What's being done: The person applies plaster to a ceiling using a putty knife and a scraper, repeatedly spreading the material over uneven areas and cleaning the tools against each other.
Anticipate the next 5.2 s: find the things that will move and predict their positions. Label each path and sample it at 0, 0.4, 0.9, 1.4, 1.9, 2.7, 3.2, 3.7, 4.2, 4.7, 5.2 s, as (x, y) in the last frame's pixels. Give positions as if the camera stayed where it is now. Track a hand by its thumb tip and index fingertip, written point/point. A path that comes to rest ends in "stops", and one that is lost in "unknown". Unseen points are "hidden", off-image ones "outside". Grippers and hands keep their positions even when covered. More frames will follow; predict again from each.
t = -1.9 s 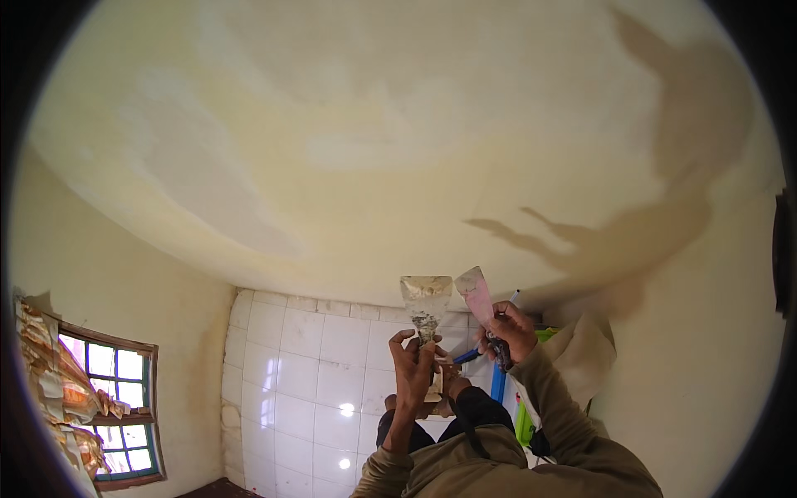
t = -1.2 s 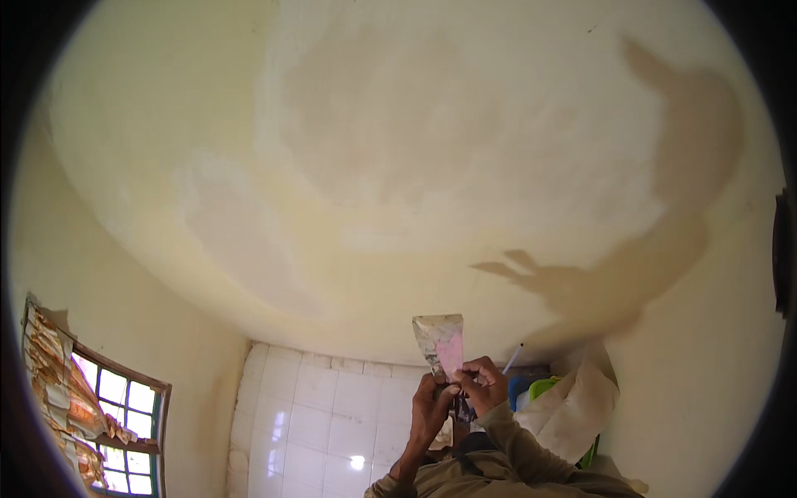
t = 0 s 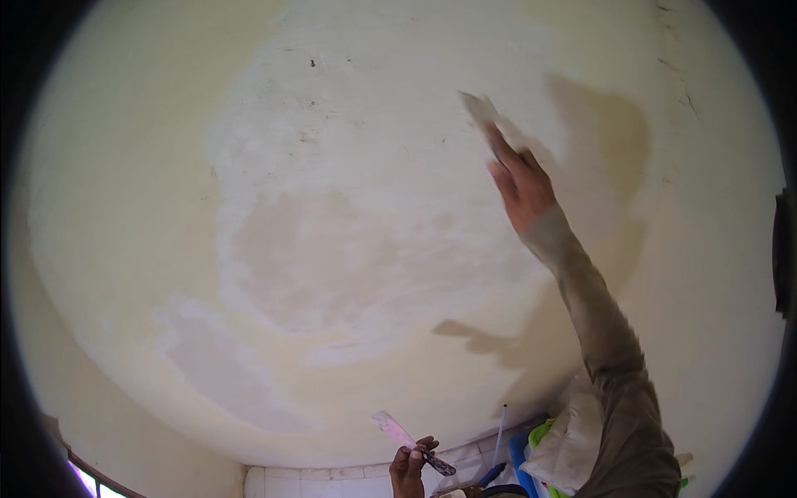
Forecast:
wide metal putty knife: (488, 122) (465, 199) (483, 126) (462, 108) (414, 106) (384, 59) (372, 127) (389, 128) (342, 42) (305, 18) (261, 92)
narrow pink scraper with dark handle: (408, 442) (403, 445) (394, 461) (392, 463) (393, 463) (379, 465) (377, 473) (384, 468) (377, 458) (350, 470) (345, 444)
left hand: (418, 450)/(428, 451) (411, 451)/(420, 454) (403, 467)/(412, 464) (400, 468)/(408, 463) (400, 469)/(408, 462) (388, 470)/(394, 464) (386, 479)/(394, 472) (391, 472)/(400, 469) (384, 462)/(393, 455) (356, 475)/(362, 467) (352, 450)/(361, 443)
right hand: (494, 169)/(494, 129) (461, 230)/(462, 190) (489, 153)/(486, 124) (460, 126)/(460, 104) (437, 129)/(409, 103) (380, 81)/(375, 54) (384, 150)/(375, 130) (403, 138)/(381, 118) (371, 49)/(339, 36) (306, 33)/(320, 22) (266, 117)/(269, 94)

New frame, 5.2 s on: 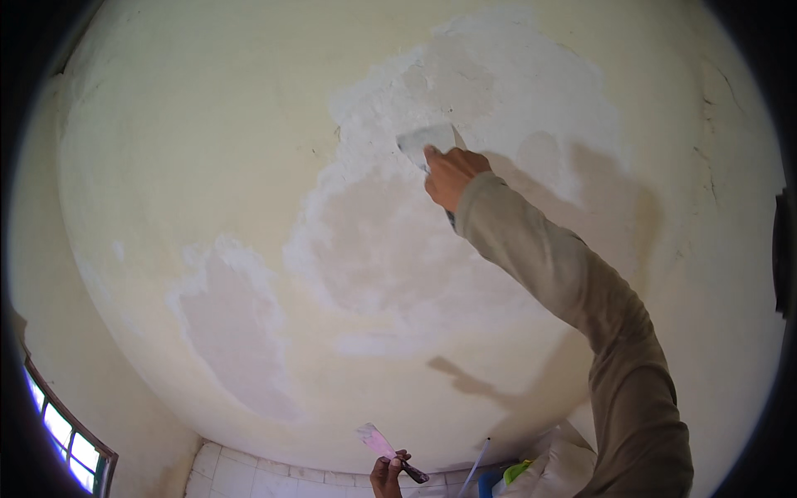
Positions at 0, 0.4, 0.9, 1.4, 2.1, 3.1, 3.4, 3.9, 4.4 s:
wide metal putty knife: (435, 152) (483, 77) (445, 272) (435, 295) (467, 353) (474, 185) (457, 113) (472, 115) (490, 103)
narrow pink scraper with dark handle: (390, 454) (367, 395) (374, 337) (381, 348) (387, 348) (340, 414) (361, 416) stops
left hand: (398, 460)/(403, 456) (366, 407)/(377, 409) (363, 346)/(377, 361) (372, 357)/(379, 367) (367, 366)/(375, 341) (339, 428)/(336, 419) (358, 431)/(355, 423) stops
right hand: (437, 178)/(437, 155) (494, 82)/(471, 89) (480, 289)/(446, 278) (462, 307)/(448, 298) (489, 351)/(468, 373) (478, 208)/(472, 175) (449, 135)/(455, 109) (474, 142)/(472, 115) (479, 116)/(489, 94)

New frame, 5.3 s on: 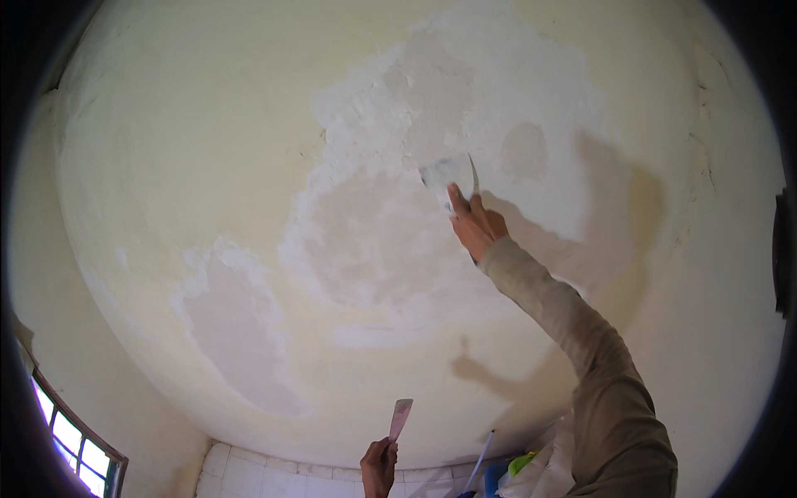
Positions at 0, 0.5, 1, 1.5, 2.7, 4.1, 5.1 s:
wide metal putty knife: (455, 193) (474, 117) (458, 97) (483, 87) (443, 73) (455, 336) (424, 303)
narrow pink scraper with dark handle: (394, 436) (415, 418) (424, 411) (406, 409) (405, 427) (387, 381) (377, 355)
left hand: (395, 445)/(392, 439) (412, 435)/(412, 428) (419, 436)/(420, 430) (402, 444)/(401, 437) (400, 444)/(401, 439) (378, 389)/(391, 395) (368, 359)/(374, 370)
right hand: (455, 221)/(454, 189) (468, 135)/(472, 113) (472, 120)/(464, 93) (492, 111)/(485, 83) (434, 96)/(442, 92) (477, 346)/(451, 323) (447, 311)/(429, 294)

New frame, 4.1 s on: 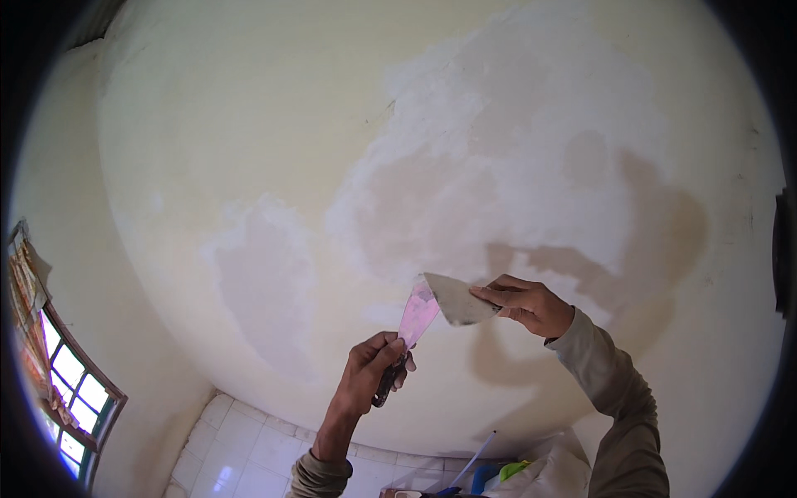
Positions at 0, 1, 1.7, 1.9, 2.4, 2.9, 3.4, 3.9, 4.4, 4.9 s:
wide metal putty knife: (478, 303) (453, 271) (473, 264) (471, 282) (463, 263) (460, 265) (478, 287) (467, 306) (543, 157) (490, 58)
narrow pink scraper with dark handle: (407, 339) (401, 314) (397, 309) (398, 308) (400, 310) (398, 308) (392, 300) (404, 293) (363, 374) (369, 419)
left hand: (397, 345)/(408, 353) (392, 316)/(396, 328) (390, 312)/(395, 323) (390, 312)/(395, 323) (392, 311)/(397, 321) (390, 308)/(394, 319) (387, 311)/(392, 300) (379, 310)/(397, 284) (359, 392)/(361, 380) (364, 432)/(367, 422)
right hand: (498, 318)/(477, 288) (474, 282)/(460, 263) (484, 272)/(467, 274) (482, 286)/(466, 271) (475, 280)/(464, 270) (475, 277)/(463, 255) (490, 293)/(480, 290) (487, 307)/(472, 315) (539, 167)/(531, 140) (519, 66)/(485, 55)

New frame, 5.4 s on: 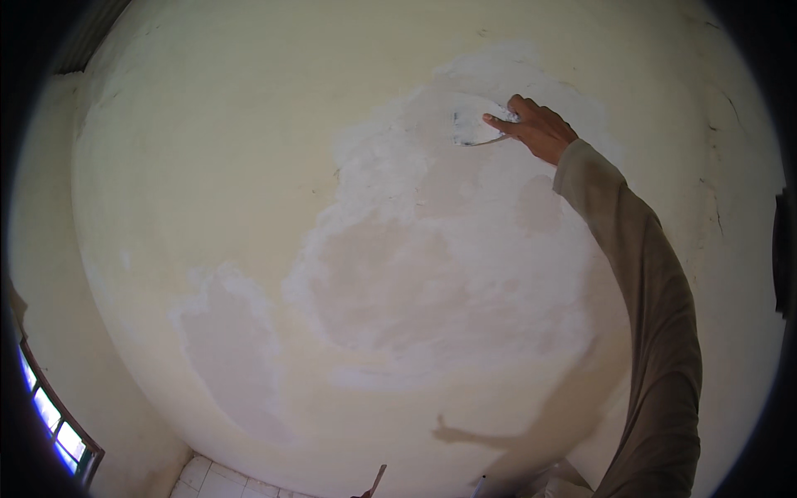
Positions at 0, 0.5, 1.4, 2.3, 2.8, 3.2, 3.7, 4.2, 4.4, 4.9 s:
wide metal putty knife: (493, 122) (533, 151) (411, 129) (388, 121) (341, 310) (368, 298) (434, 95) (476, 108) (492, 120) (414, 129)
narrow pink scraper with dark handle: (372, 489) (311, 482) (290, 448) (267, 435) (269, 338) (308, 286) (254, 340) (255, 378) (251, 396) (268, 404)
left hand: outside/(368, 494) (303, 497)/(305, 492) (282, 458)/(286, 453) (260, 446)/(266, 441) (260, 339)/(272, 348) (273, 315)/(286, 275) (239, 359)/(244, 337) (244, 398)/(248, 379) (241, 415)/(244, 397) (259, 423)/(264, 406)
right hand: (510, 127)/(498, 115) (541, 172)/(534, 146) (421, 153)/(413, 128) (388, 145)/(391, 125) (385, 323)/(344, 298) (386, 301)/(367, 314) (450, 125)/(430, 94) (504, 128)/(473, 104) (499, 143)/(487, 115) (412, 152)/(417, 126)

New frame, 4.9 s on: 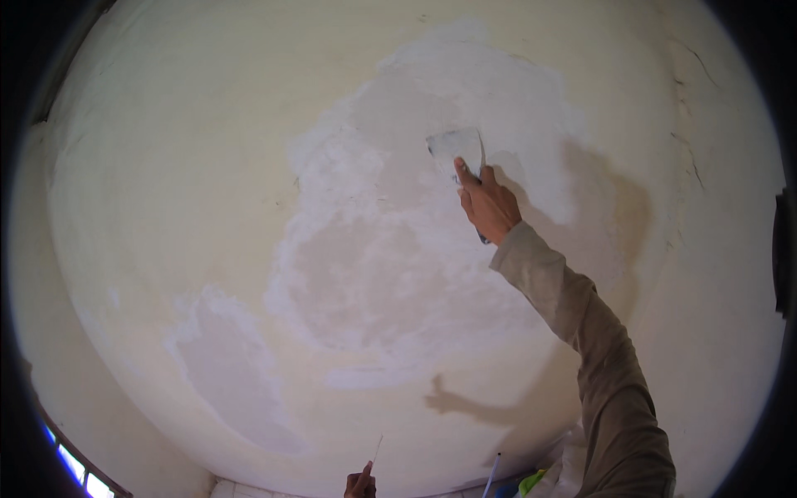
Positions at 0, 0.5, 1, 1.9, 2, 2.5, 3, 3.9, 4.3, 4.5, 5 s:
wide metal putty knife: (462, 167) (464, 121) (479, 366) outside outside outside outside outside outside stops
narrow pink scraper with dark handle: (372, 462) (389, 467) (395, 490) (392, 491) (396, 497) outside outside stops
left hand: (371, 481)/(371, 465) (387, 485)/(386, 471) outside/(395, 490) (397, 494)/outside outside outside outside stops
right hand: (465, 192)/(464, 164) (465, 149)/(464, 124) (498, 372)/(481, 371) outside outside outside outside outside outside outside outside

